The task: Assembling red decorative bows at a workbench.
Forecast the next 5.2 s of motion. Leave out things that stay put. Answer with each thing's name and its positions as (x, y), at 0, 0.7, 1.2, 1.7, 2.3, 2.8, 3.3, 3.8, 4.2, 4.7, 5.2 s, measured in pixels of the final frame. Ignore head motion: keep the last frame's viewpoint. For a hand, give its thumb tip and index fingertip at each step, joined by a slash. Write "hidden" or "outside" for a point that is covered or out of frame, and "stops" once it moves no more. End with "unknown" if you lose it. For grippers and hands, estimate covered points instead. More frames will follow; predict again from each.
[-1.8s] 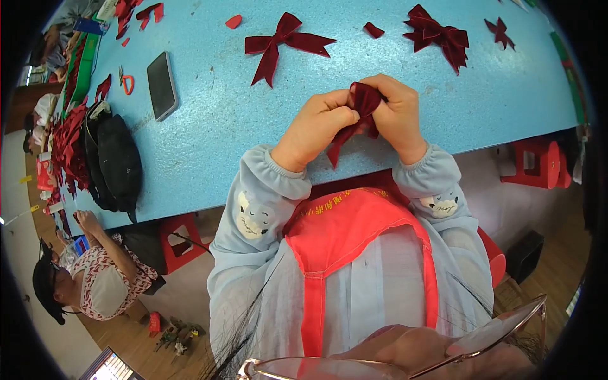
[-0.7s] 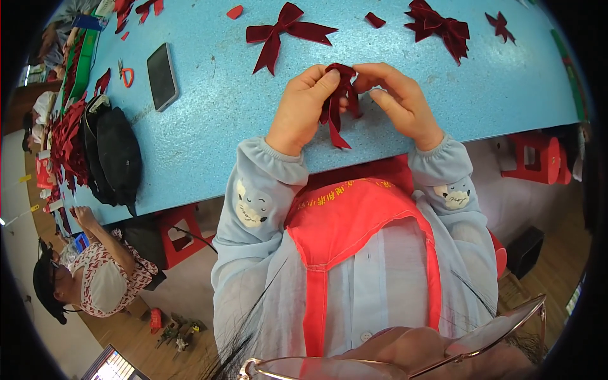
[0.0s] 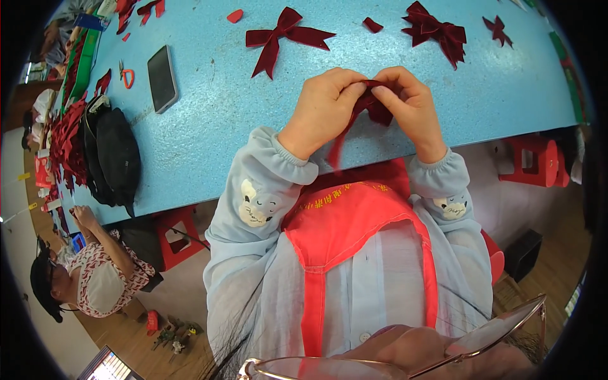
dark red velvet ribbon bow: (369, 101) (359, 96) (357, 100) (346, 99) (356, 103) (360, 108) (355, 104) (337, 108) (331, 104) (346, 105) (359, 103)
left hand: (366, 87)/(364, 77) (338, 83)/(346, 82) (351, 90)/(356, 89) (336, 89)/(345, 89) (324, 87)/(326, 73) (362, 110)/(365, 106) (356, 103)/(361, 96) (311, 129)/(310, 96) (320, 136)/(314, 108) (335, 108)/(334, 103) (358, 108)/(350, 100)
right hand: (380, 90)/(379, 82) (387, 91)/(388, 83) (375, 100)/(374, 97) (386, 82)/(372, 87) (388, 96)/(379, 94) (382, 97)/(377, 103) (376, 95)/(372, 86) (371, 120)/(366, 85) (354, 129)/(344, 89) (359, 100)/(356, 84) (363, 87)/(355, 89)

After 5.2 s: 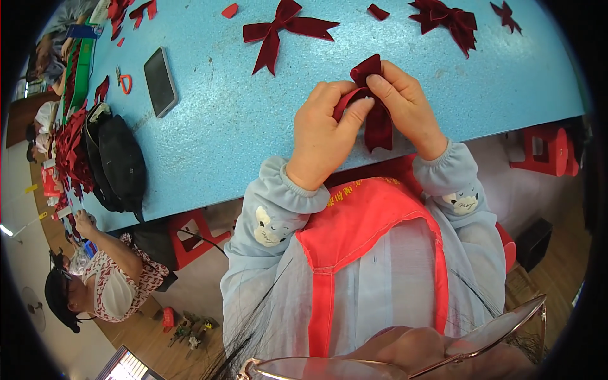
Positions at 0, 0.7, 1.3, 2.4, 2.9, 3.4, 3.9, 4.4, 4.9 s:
dark red velvet ribbon bow: (369, 97) (370, 95) (374, 94) (376, 91) (369, 92) (364, 92) (354, 96) (373, 92) (381, 90)
left hand: (368, 102)/(359, 94) (334, 119)/(330, 108) (362, 128)/(371, 105) (367, 120)/(377, 92) (336, 102)/(340, 81) (330, 99)/(337, 86) (334, 96)/(334, 90) (355, 86)/(350, 77) (369, 84)/(365, 80)
right hand: (372, 79)/(364, 82) (399, 62)/(398, 48) (418, 116)/(411, 97) (391, 73)/(392, 67) (397, 86)/(392, 72) (389, 116)/(376, 102) (375, 104)/(368, 97) (378, 75)/(374, 61) (377, 66)/(383, 64)

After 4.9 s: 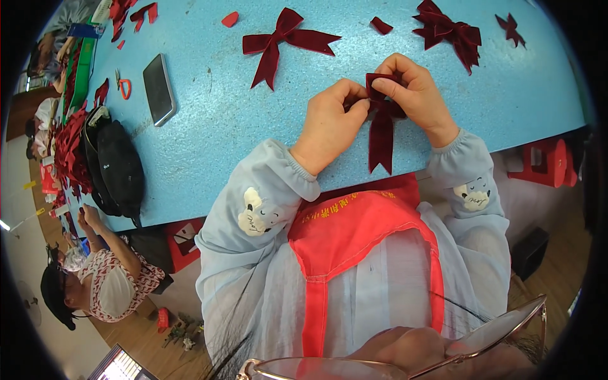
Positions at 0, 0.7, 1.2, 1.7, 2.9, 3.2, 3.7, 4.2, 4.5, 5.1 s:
dark red velvet ribbon bow: (381, 107) (380, 106) (385, 105) (391, 104) (362, 100) (366, 99) (377, 95) (378, 101) (378, 99) (373, 97)
left hand: (369, 102)/(365, 96) (364, 91)/(368, 89) (375, 96)/(378, 95) (382, 95)/(378, 95) (345, 122)/(350, 107) (358, 131)/(362, 115) (363, 103)/(374, 91) (365, 111)/(375, 101) (358, 110)/(373, 99) (359, 123)/(370, 107)
right hand: (378, 84)/(384, 82) (377, 83)/(382, 80) (386, 74)/(383, 70) (384, 77)/(379, 75) (420, 112)/(412, 96) (405, 88)/(397, 71) (395, 84)/(387, 75) (397, 83)/(392, 77) (398, 84)/(393, 78) (399, 78)/(398, 70)

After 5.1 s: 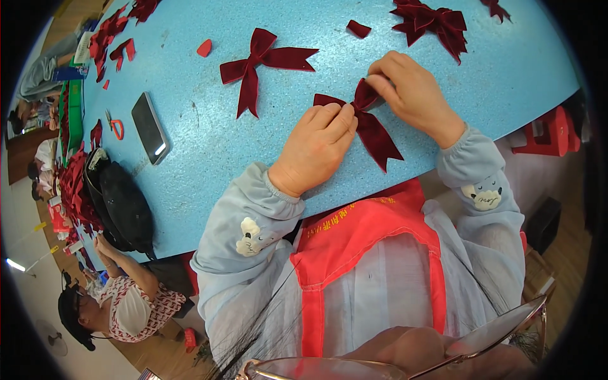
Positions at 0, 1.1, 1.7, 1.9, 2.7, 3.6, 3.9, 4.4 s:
dark red velvet ribbon bow: (358, 109) (355, 108) (348, 112) (349, 112) (375, 165) (400, 190) (393, 173) (375, 135)
left hand: (348, 138)/(357, 120) (346, 118)/(344, 103) (340, 160)/(348, 142) (338, 170)/(345, 153) (363, 175)/(373, 166) (396, 201)/(394, 194) (392, 181)/(389, 179) (376, 133)/(374, 132)
right hand: (383, 82)/(381, 74) (378, 79)/(372, 68) (379, 87)/(373, 75) (369, 83)/(364, 75) (420, 168)/(403, 147) (427, 178)/(422, 161) (417, 155)/(411, 142) (390, 105)/(374, 92)

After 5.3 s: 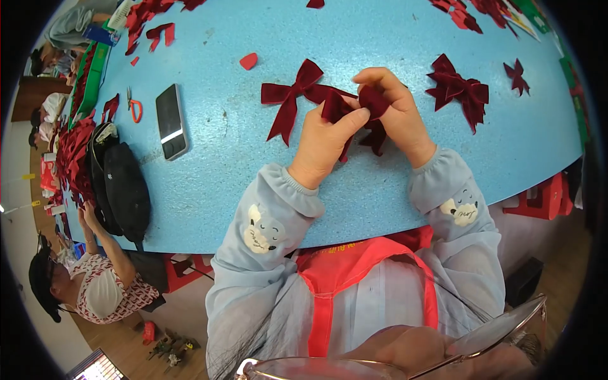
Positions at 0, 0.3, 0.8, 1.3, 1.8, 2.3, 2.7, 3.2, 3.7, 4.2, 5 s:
dark red velvet ribbon bow: (361, 112) (357, 118) (358, 120) (361, 126) (364, 131) (356, 113) (349, 104) (356, 101) (360, 102) (354, 112) (373, 102)
left hand: (365, 114)/(362, 111) (364, 118)/(360, 115) (364, 118)/(360, 110) (366, 124)/(362, 116) (371, 133)/(363, 124) (358, 113)/(354, 104) (352, 108)/(348, 98) (343, 100)/(349, 95) (347, 102)/(352, 97) (336, 92)/(346, 89) (367, 106)/(369, 112)
right hand: (367, 92)/(366, 91) (366, 104)/(363, 104) (374, 99)/(368, 100) (377, 104)/(373, 103) (379, 106)/(373, 106) (372, 98)/(365, 92) (379, 90)/(368, 83) (375, 90)/(368, 80) (377, 88)/(368, 79) (364, 106)/(354, 97) (381, 90)/(381, 89)

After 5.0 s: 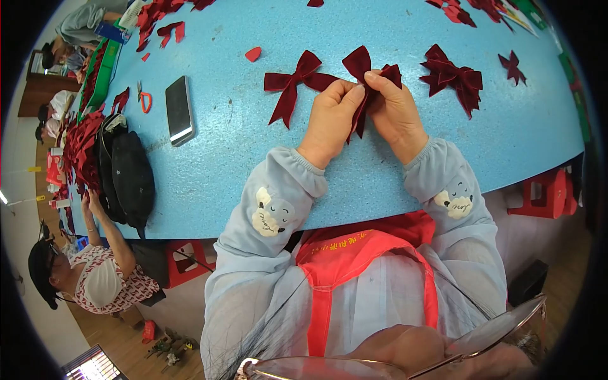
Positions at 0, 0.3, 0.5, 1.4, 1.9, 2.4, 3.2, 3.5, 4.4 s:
dark red velvet ribbon bow: (367, 85) (369, 84) (359, 84) (346, 84) (357, 87) (354, 89) (346, 104) (335, 123) (339, 122)
left hand: (361, 90)/(364, 96) (364, 91)/(364, 92) (345, 83)/(347, 85) (341, 85)/(344, 88) (351, 94)/(351, 95) (344, 89)/(347, 89) (320, 150)/(322, 137) (336, 179)/(337, 164) (313, 186)/(323, 170)
right hand: (373, 74)/(373, 73) (373, 70)/(371, 69) (367, 70)/(364, 71) (370, 70)/(354, 71) (373, 68)/(358, 72) (378, 64)/(359, 65) (380, 84)/(374, 76) (381, 84)/(377, 75) (392, 139)/(389, 132)

